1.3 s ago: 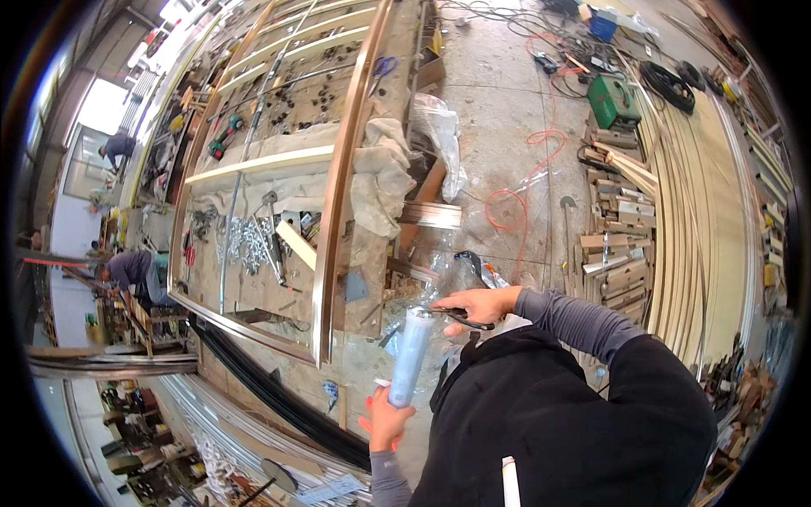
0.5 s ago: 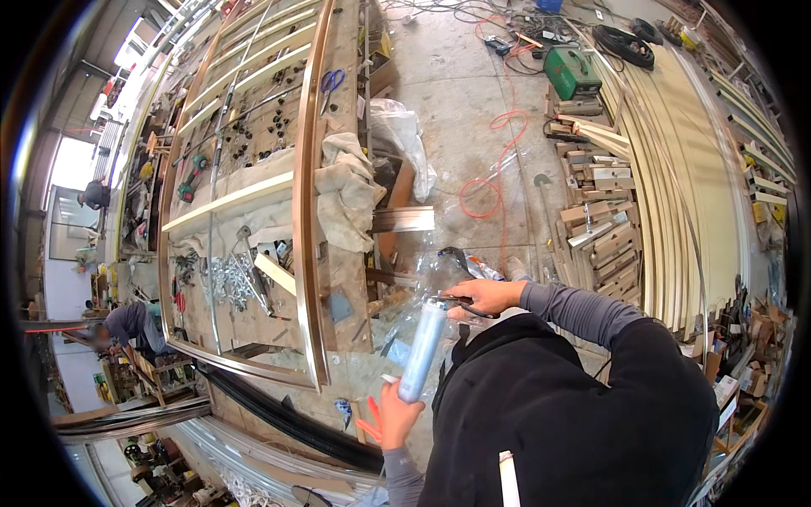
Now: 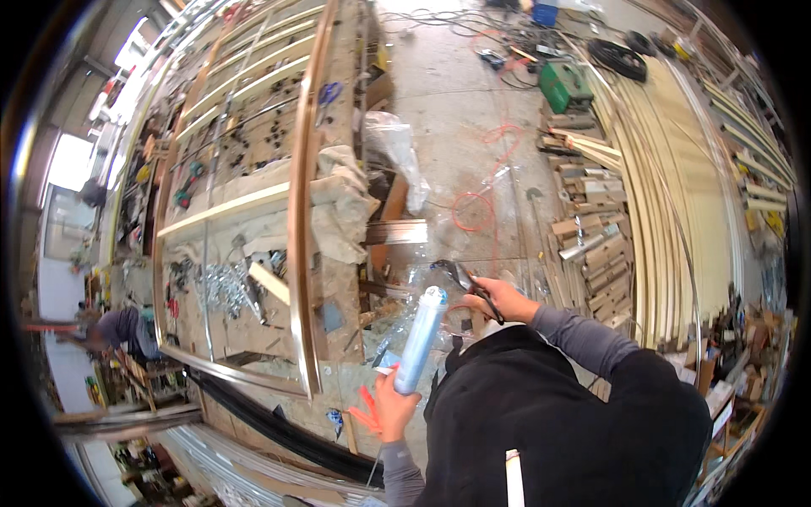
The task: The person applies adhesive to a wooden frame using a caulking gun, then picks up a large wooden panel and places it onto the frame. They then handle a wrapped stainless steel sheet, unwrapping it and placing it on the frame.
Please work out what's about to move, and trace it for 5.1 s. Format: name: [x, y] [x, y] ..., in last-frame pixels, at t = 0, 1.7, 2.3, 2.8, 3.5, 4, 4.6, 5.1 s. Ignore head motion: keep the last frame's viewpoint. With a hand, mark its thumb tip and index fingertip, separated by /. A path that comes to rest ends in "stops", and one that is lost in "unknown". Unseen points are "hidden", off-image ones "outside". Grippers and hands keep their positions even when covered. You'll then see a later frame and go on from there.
caulking gun with orange handle: [417, 349] [399, 337] [373, 347] [393, 356] [380, 335] [448, 339] [387, 301] [427, 358]
orange cap with white nozzle: [384, 370] [380, 341] [310, 345] [307, 424] [284, 360] [409, 484] [330, 343] [372, 443]
black scissors: [479, 294] [343, 266] stops
left hand: [415, 396]/[398, 370] [419, 375]/[386, 343] [399, 374]/[376, 364] [415, 409]/[401, 374] [409, 368]/[375, 350] [450, 401]/[447, 358] [424, 338]/[389, 316] [447, 376]/[423, 356]
right hand: [465, 301]/[471, 298] [396, 358]/[381, 344] [307, 325]/[294, 313] [318, 433]/[268, 397] [286, 405]/[247, 303] [501, 482]/[344, 467] [320, 381]/[287, 314] [409, 472]/[293, 389]

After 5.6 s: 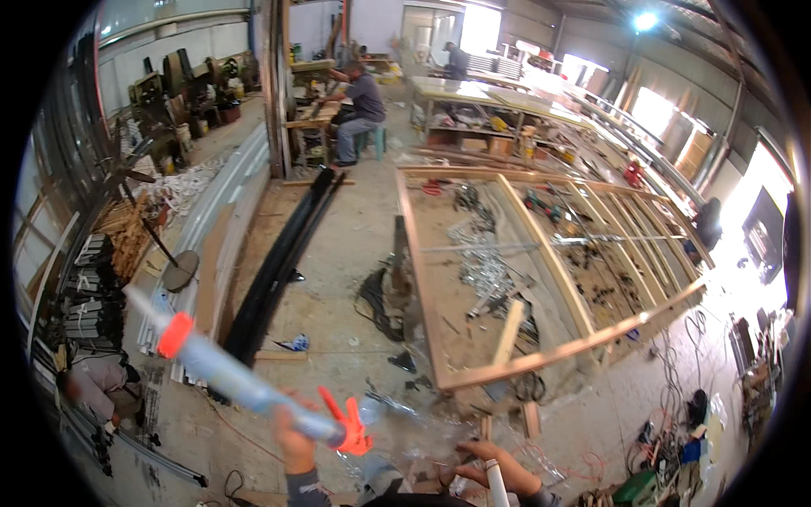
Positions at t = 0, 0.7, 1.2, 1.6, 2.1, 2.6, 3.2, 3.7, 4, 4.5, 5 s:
caulking gun with orange handle: [253, 389] [209, 407] [260, 242] [386, 190] [413, 194] [409, 176] [407, 165] [407, 165] [406, 166] [398, 169] [384, 169]
orange cap with white nozzle: [172, 333] [210, 244] [232, 207] [358, 159] [418, 178] [413, 166] [415, 160] [415, 160] [414, 160] [410, 160] [395, 160]
left hand: [277, 404]/[285, 389] [165, 383]/[178, 378] [241, 220]/[257, 231] [389, 177]/[404, 186] [414, 164]/[417, 167] [419, 172]/[420, 177] [419, 162]/[422, 168] [420, 163]/[422, 168] [419, 163]/[421, 169] [412, 165]/[416, 171] [396, 165]/[400, 173]
right hand: [459, 474]/[460, 448] [392, 346]/[397, 336] [430, 202]/[395, 194] [407, 228]/[426, 220] [407, 247]/[393, 235] [391, 167]/[389, 188] [378, 151]/[384, 179] [380, 149]/[388, 173] [378, 149]/[387, 176] [370, 156]/[369, 181] [358, 156]/[358, 180]

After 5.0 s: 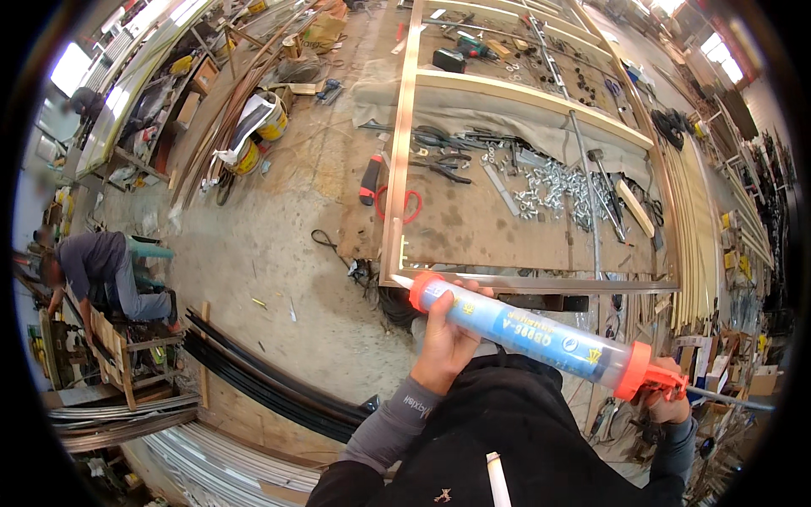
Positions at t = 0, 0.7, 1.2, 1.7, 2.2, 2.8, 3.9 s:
caulking gun with orange handle: [535, 336] [628, 332] [699, 326] [717, 324] [723, 319] [731, 313] [733, 287]
orange cap with white nozzle: [423, 290] [530, 295] [643, 297] [681, 297] [681, 295] [687, 293] [691, 266]
left hand: [447, 292]/[461, 284] [545, 298]/[559, 296] [634, 295]/[640, 296] [673, 297]/[673, 302] [696, 299]/[695, 306] [705, 295]/[705, 297] [701, 270]/[700, 270]
right hand: [645, 401]/[634, 387] [697, 391]/[686, 370] [729, 362]/[718, 346] [736, 357]/[728, 352] [743, 361]/[736, 356] [753, 357]/[745, 357] [761, 333]/[747, 323]

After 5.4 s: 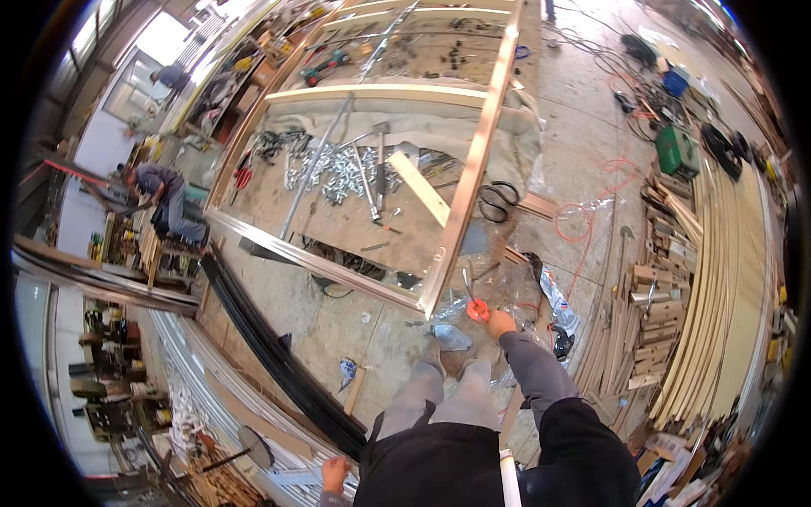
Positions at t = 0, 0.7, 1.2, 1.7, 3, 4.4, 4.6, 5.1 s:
long brown wooden panel: hidden hidden hidden [263, 430] [263, 430] [244, 447] [244, 445] [275, 409]
left hand: [345, 458]/[346, 459] [321, 475]/[320, 470] [328, 466]/[327, 464] [411, 481]/[413, 482] [345, 446]/[346, 445] [307, 456]/[309, 454] [307, 455]/[308, 453] [241, 425]/[250, 409]
right hand: [479, 319]/[488, 315] [491, 312]/[498, 315] [487, 324]/[503, 316] [453, 350]/[461, 344] [313, 337]/[315, 333] [294, 436]/[307, 436] [283, 448]/[292, 447] [253, 419]/[260, 417]

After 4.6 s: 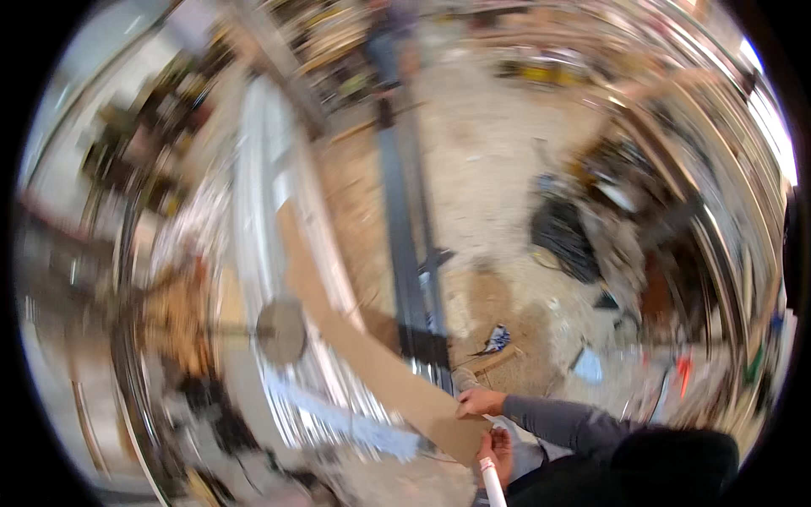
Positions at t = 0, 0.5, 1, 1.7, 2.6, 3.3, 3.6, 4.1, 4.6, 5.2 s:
long brown wooden panel: [393, 380] [570, 372] [746, 267] [722, 193] [717, 218] [720, 269] [712, 268] [706, 267] [694, 248] [691, 245]
left hand: [481, 435]/[486, 432] [489, 368]/[513, 348] [720, 259]/[712, 246] [681, 151]/[676, 150] [684, 134]/[670, 123] [727, 199]/[711, 196] [727, 202]/[711, 195] [714, 217]/[710, 208] [682, 187]/[699, 170] [695, 212]/[713, 198]
right hand: [453, 412]/[455, 413] [677, 391]/[665, 391] unknown

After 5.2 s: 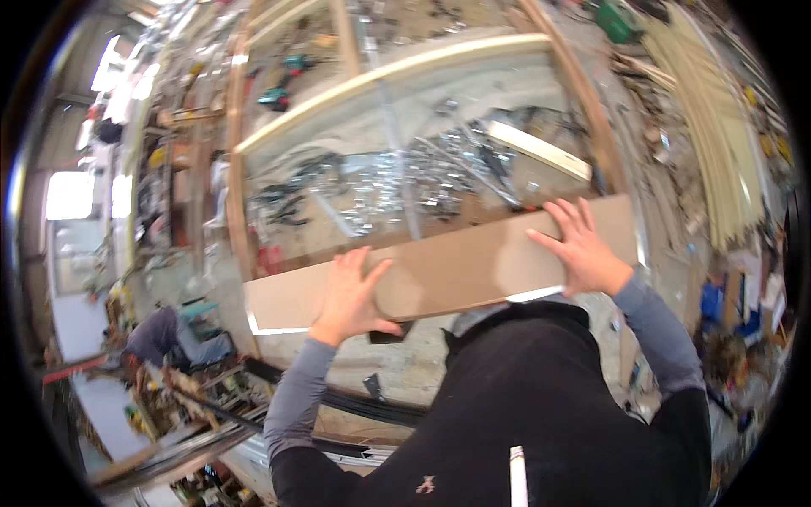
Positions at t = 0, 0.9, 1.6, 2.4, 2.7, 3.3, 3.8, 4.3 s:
caulking gun with orange handle: hidden hidden [569, 228] [564, 235] [630, 260] [625, 161] [335, 279] [376, 273]
orange cap with white nozzle: hidden hidden hidden hidden [602, 247] [475, 144] [250, 339] [270, 323]
long brown wooden panel: [444, 270] [459, 255] [425, 263] stops
left hand: [397, 332]/[390, 261] [330, 325]/[319, 271] [571, 342]/[555, 288] [609, 273]/[593, 248] [614, 264]/[597, 238] [479, 245]/[502, 193] [259, 307]/[271, 298] [285, 297]/[298, 286]
right hand: [569, 295]/[533, 233] [543, 302]/[536, 240] [583, 247]/[583, 240] [572, 245]/[575, 244] [658, 275]/[658, 272] [731, 300]/[724, 253] [390, 345]/[391, 334] [431, 362]/[429, 319]

